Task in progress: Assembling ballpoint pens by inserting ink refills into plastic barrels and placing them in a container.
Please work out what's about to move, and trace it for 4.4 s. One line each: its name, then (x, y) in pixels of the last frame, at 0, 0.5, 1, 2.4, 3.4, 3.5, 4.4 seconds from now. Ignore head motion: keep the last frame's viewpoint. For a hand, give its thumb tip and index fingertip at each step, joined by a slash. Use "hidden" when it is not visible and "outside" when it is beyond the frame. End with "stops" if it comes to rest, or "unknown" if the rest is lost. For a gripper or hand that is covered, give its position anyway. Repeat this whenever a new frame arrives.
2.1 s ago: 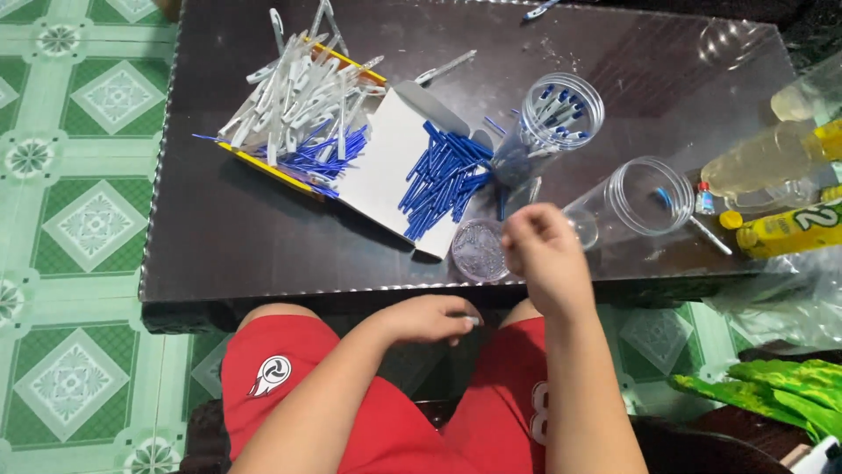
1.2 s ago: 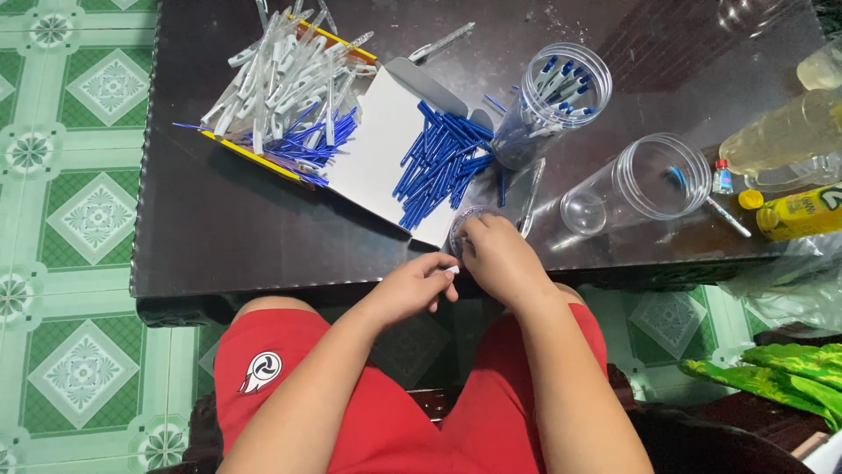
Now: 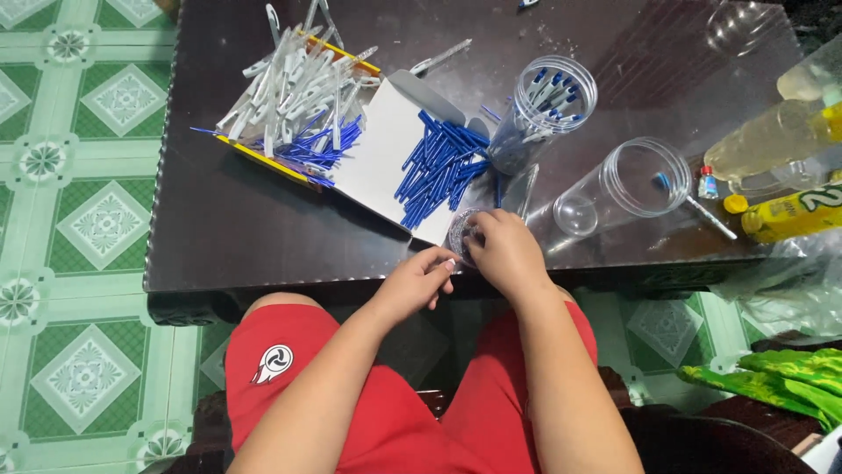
thin blue ink refill: hidden hidden hidden hidden (478, 255) (477, 255) (453, 256)
right hand: (471, 240)/(471, 225) (467, 246)/(467, 238) (473, 248)/(477, 243) (448, 256)/(446, 216) (544, 192)/(525, 192) (543, 193)/(523, 193) (472, 204)/(449, 203)

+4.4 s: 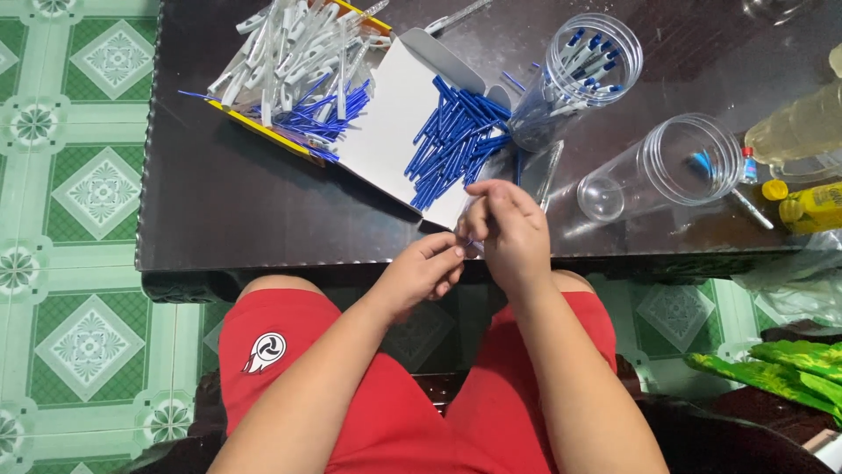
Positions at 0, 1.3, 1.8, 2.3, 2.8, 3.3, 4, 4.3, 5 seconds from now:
clear pen barrel with white clip: hidden (432, 267) (440, 264) (447, 262) (454, 260) (436, 264) (434, 280) (490, 236) (604, 58)
thin blue ink refill: (471, 242) (463, 224) (472, 232) (470, 234) hidden hidden hidden hidden hidden
dark blue plastic pen tube: hidden (512, 202) (499, 213) (496, 218) (469, 249) (467, 233) hidden hidden hidden
left hand: (463, 249)/(472, 251) (453, 234)/(465, 235) (457, 242)/(470, 245) (457, 243)/(470, 246) (460, 255)/(473, 257) (447, 243)/(458, 237) (457, 255)/(455, 246) (461, 248)/(469, 242) (466, 258)/(474, 262)
right hand: (496, 187)/(470, 184) (510, 207)/(504, 196) (504, 214)/(496, 208) (505, 216)/(497, 209) (473, 251)/(467, 247) (475, 228)/(460, 222) (455, 235)/(442, 231) (516, 196)/(510, 180) (643, 24)/(639, 45)

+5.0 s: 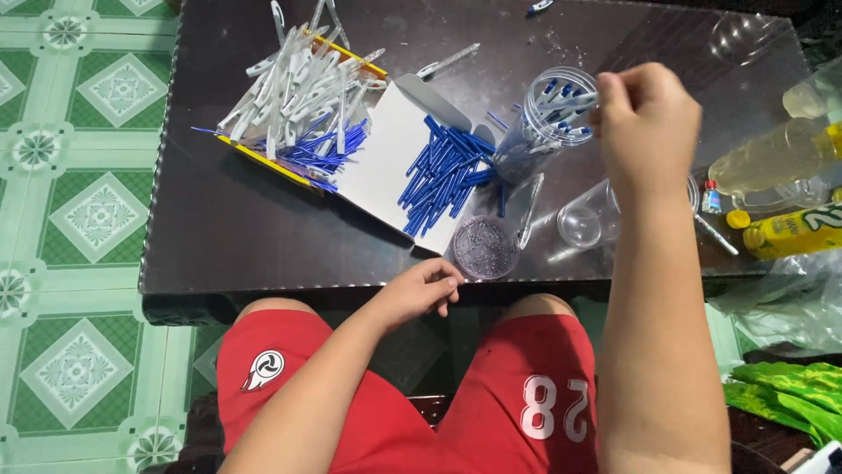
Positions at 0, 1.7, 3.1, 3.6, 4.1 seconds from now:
clear pen barrel with white clip: hidden hidden (408, 285) (380, 262) (400, 270)
left hand: (455, 280)/(462, 285) (455, 289)/(461, 289) (391, 217)/(420, 218) (383, 213)/(383, 206) (399, 224)/(405, 205)
right hand: (605, 77)/(602, 94) (397, 161)/(377, 131) (407, 222)/(404, 217) (343, 166)/(339, 159) (383, 142)/(392, 145)

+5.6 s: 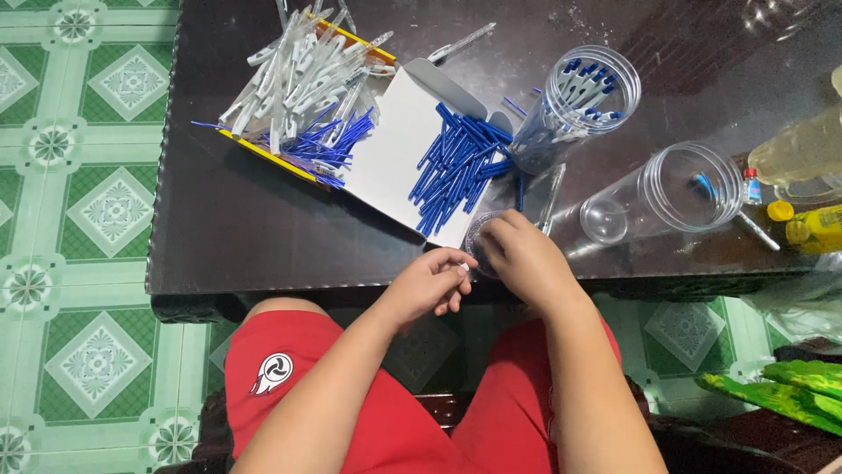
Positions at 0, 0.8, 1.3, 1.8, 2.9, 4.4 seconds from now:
thin blue ink refill: hidden hidden hidden (508, 275) (501, 265) (473, 269)
left hand: (463, 271)/(474, 262) (462, 271)/(474, 262) (465, 266)/(476, 264) (471, 275)/(478, 278) (477, 285)/(485, 285) (467, 271)/(477, 275)
right hand: (486, 245)/(483, 238) (489, 241)/(492, 241) (473, 263)/(468, 256) (598, 197)/(557, 212) (602, 198)/(557, 209) (434, 220)/(440, 226)

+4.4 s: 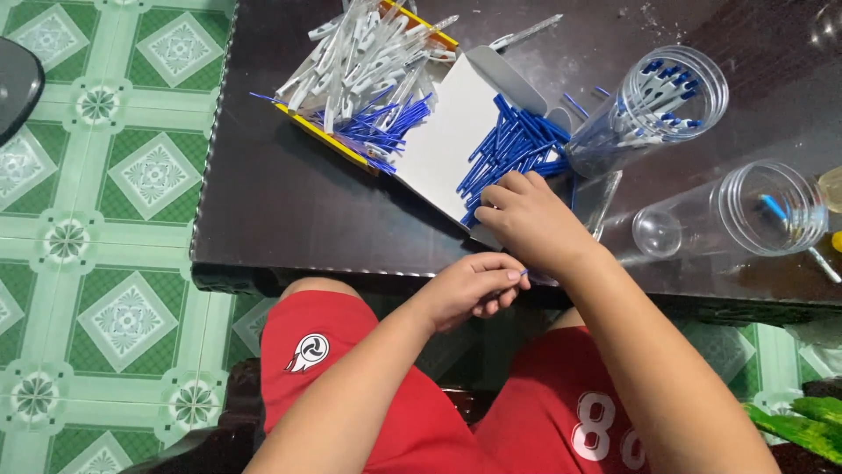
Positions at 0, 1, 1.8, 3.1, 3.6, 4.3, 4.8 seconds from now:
dark blue plastic pen tube: hidden (487, 213) (539, 241) hidden hidden hidden hidden
left hand: (516, 274)/(527, 279) (516, 275)/(524, 280) (510, 260)/(518, 263) (506, 269)/(524, 252) (516, 284)/(525, 244) (502, 262)/(512, 258) (507, 266)/(517, 257)
right hand: (485, 217)/(490, 224) (498, 213)/(496, 215) (539, 241)/(547, 215) (514, 264)/(513, 264) (511, 258)/(518, 288) (526, 260)/(521, 243) (535, 246)/(537, 231)

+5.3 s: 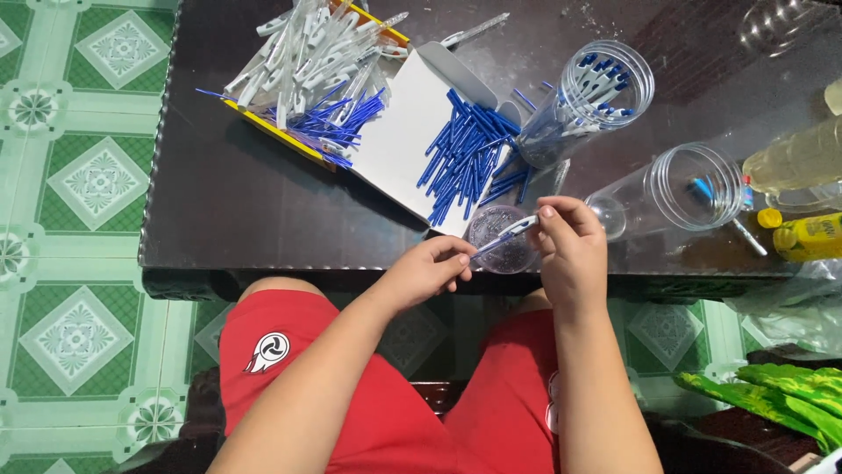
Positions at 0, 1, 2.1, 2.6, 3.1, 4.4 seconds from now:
clear pen barrel with white clip: (503, 237) (645, 117) hidden hidden hidden hidden
dark blue plastic pen tube: (542, 215) (703, 134) hidden hidden hidden hidden
left hand: (467, 258)/(477, 253) (467, 269)/(476, 273) (453, 251)/(457, 258) (307, 89)/(302, 92) (305, 82)/(287, 85) (367, 187)/(386, 161)
right hand: (541, 207)/(542, 201) (688, 123)/(699, 119) (367, 270)/(359, 258) (482, 223)/(477, 211) (480, 153)/(475, 142) (488, 81)/(500, 106)

